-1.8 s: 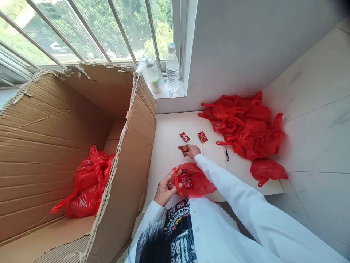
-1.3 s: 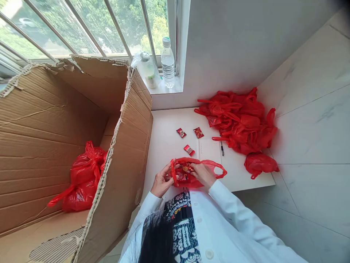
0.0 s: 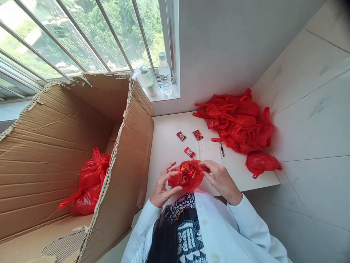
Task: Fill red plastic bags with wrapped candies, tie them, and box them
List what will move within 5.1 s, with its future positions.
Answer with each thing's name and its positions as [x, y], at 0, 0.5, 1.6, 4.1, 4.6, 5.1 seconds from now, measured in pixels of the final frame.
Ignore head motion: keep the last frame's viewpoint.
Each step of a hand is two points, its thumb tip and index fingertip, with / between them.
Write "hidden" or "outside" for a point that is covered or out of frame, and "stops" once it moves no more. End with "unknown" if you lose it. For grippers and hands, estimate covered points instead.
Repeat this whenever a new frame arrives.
left hand: [182, 187]/[180, 173] [186, 169]/[189, 173] [178, 176]/[179, 178] unknown
right hand: [206, 171]/[198, 168] [186, 167]/[180, 166] [184, 171]/[180, 172] [240, 146]/[240, 140] [241, 127]/[242, 120] [241, 129]/[241, 124]

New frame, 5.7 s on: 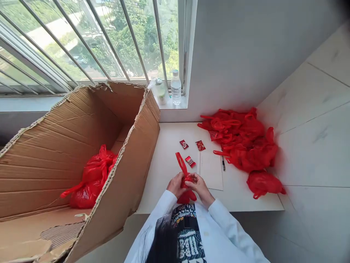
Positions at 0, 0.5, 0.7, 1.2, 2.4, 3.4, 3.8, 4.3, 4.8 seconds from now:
red plastic bag of candies: [186, 190] [178, 193] [178, 193] [181, 188] [182, 186] [183, 188] [187, 187] [188, 186] [183, 186]
left hand: [191, 188]/[188, 180] [180, 188]/[178, 184] [179, 187]/[178, 185] [171, 183]/[170, 180] [169, 197]/[173, 201] [167, 192]/[167, 195] [167, 187]/[171, 186] [172, 190]/[176, 176] [164, 185]/[164, 179]
right hand: [186, 181]/[188, 178] [184, 188]/[182, 183] [184, 185]/[183, 186] [199, 183]/[197, 177] [188, 192]/[185, 182] [183, 185]/[183, 180] [199, 189]/[192, 188] [198, 185]/[193, 186] [202, 177]/[198, 168]

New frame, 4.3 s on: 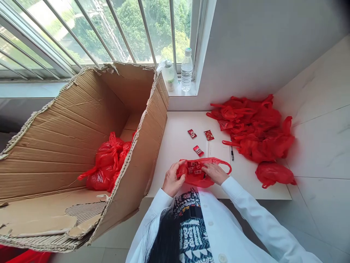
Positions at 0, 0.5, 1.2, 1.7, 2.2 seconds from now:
left hand: [182, 175]/[186, 162] [175, 170]/[174, 165] [195, 169]/[194, 166] [192, 164]/[191, 169] [190, 174]/[186, 175]
right hand: [206, 171]/[201, 172] [211, 164]/[207, 156] [201, 171]/[195, 171] [194, 161]/[190, 162] [195, 165]/[190, 166]

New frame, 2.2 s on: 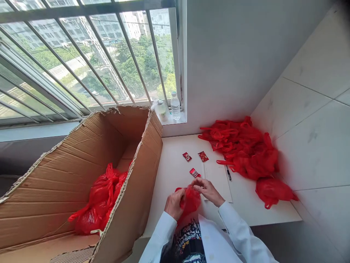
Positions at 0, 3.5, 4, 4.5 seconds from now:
red plastic bag of candies: [189, 200] [123, 157] stops
red plastic bag of candies: hidden [244, 159] [244, 165] [209, 189]
right hand: [192, 190]/[188, 192] [251, 176]/[250, 170] [249, 163]/[249, 165] [212, 184]/[214, 189]

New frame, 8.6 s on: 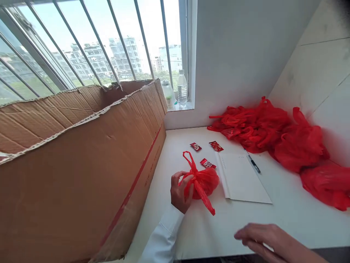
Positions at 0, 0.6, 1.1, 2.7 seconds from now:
red plastic bag of candies: [203, 182] [201, 185] [194, 179] [203, 181]
left hand: [189, 182]/[192, 175] [194, 183]/[195, 180] [169, 183]/[169, 186] [184, 169]/[180, 160]

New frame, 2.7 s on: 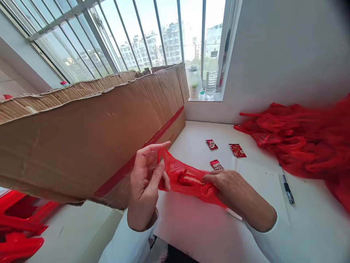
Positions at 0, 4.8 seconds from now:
red plastic bag of candies: [190, 181] [182, 182]
right hand: [221, 186]/[210, 191] [185, 185]/[184, 187]

